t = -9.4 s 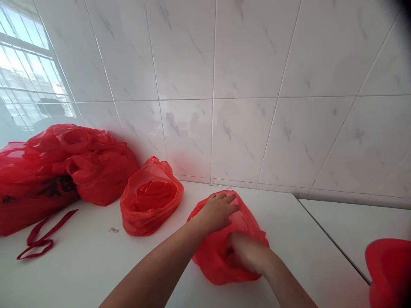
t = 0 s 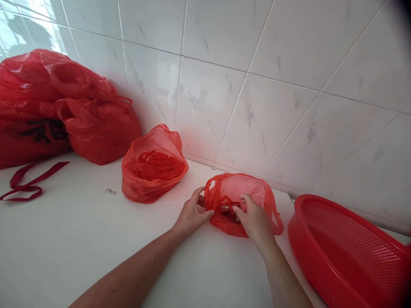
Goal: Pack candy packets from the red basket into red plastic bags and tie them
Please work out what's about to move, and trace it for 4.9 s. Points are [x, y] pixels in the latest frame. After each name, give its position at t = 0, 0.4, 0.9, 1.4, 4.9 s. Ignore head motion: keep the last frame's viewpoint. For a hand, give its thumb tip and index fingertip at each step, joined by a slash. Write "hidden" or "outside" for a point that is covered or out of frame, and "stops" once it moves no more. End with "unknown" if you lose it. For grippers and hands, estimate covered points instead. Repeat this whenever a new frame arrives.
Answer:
small red plastic bag: [241, 204] [241, 206] [242, 206] [240, 209] [238, 213]
left hand: [213, 211]/[207, 188] [210, 206]/[209, 191] [210, 202]/[207, 190] stops
right hand: [237, 206]/[238, 199] [244, 214]/[238, 207] [223, 218]/[222, 224] [209, 229]/[213, 233] unknown

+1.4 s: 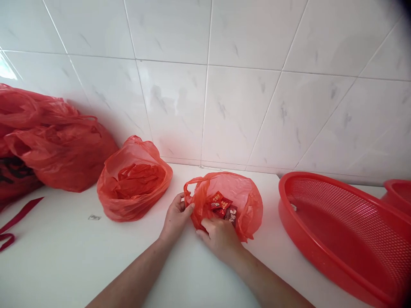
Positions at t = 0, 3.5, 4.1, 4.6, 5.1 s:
red candy packet: hidden hidden [241, 223] [220, 217] [214, 222]

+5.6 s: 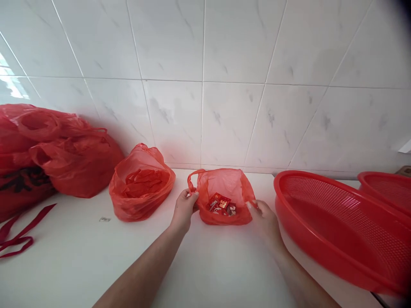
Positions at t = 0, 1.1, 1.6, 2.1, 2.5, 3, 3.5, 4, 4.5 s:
small red plastic bag: [223, 198] hidden hidden [223, 209] [223, 216] [228, 210] [224, 231] [230, 231] [230, 234]

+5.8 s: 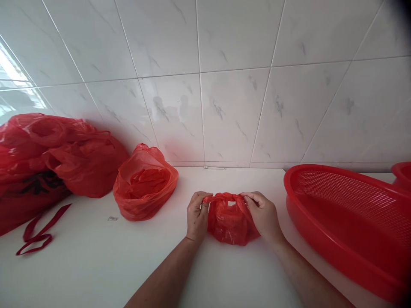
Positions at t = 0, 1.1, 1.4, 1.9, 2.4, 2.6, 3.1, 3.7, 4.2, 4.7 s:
small red plastic bag: [231, 220] [229, 205] [228, 206] [229, 216] [231, 220] [236, 221] [235, 224] [233, 224] [233, 222] [235, 222]
left hand: [208, 198]/[214, 198] [211, 197]/[212, 189] [214, 196]/[216, 191] [218, 196]/[218, 202] [235, 217]/[240, 213] [242, 223]/[239, 207] [226, 211]/[229, 217] [224, 216]/[233, 216] [228, 215]/[228, 220] [227, 218]/[227, 217]
right hand: [246, 197]/[241, 197] [249, 200]/[244, 199] [241, 200]/[239, 204] [231, 202]/[227, 205] [230, 213]/[222, 208] [233, 211]/[230, 208] [236, 208]/[231, 212] [232, 217]/[234, 215] [237, 211]/[231, 208] [236, 207]/[235, 210]

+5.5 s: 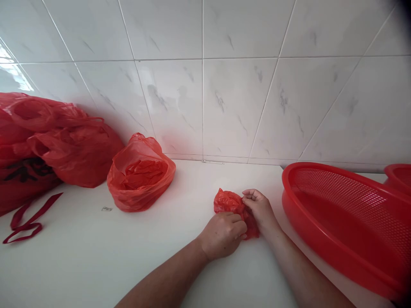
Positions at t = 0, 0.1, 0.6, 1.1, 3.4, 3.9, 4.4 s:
left hand: [240, 232]/[239, 241] [241, 233]/[239, 241] [246, 235]/[242, 207] [242, 240]/[238, 204] unknown
right hand: [243, 199]/[244, 195] [244, 199]/[245, 194] [257, 191]/[256, 191] [239, 196]/[237, 201] [236, 203]/[236, 209] stops

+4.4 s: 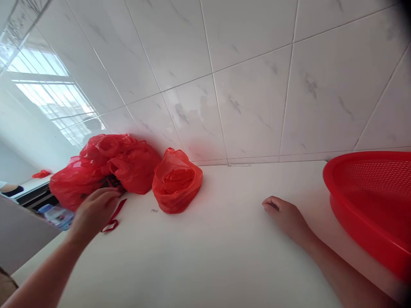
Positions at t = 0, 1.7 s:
left hand: [119, 198]/[123, 197] [142, 154]/[144, 157]

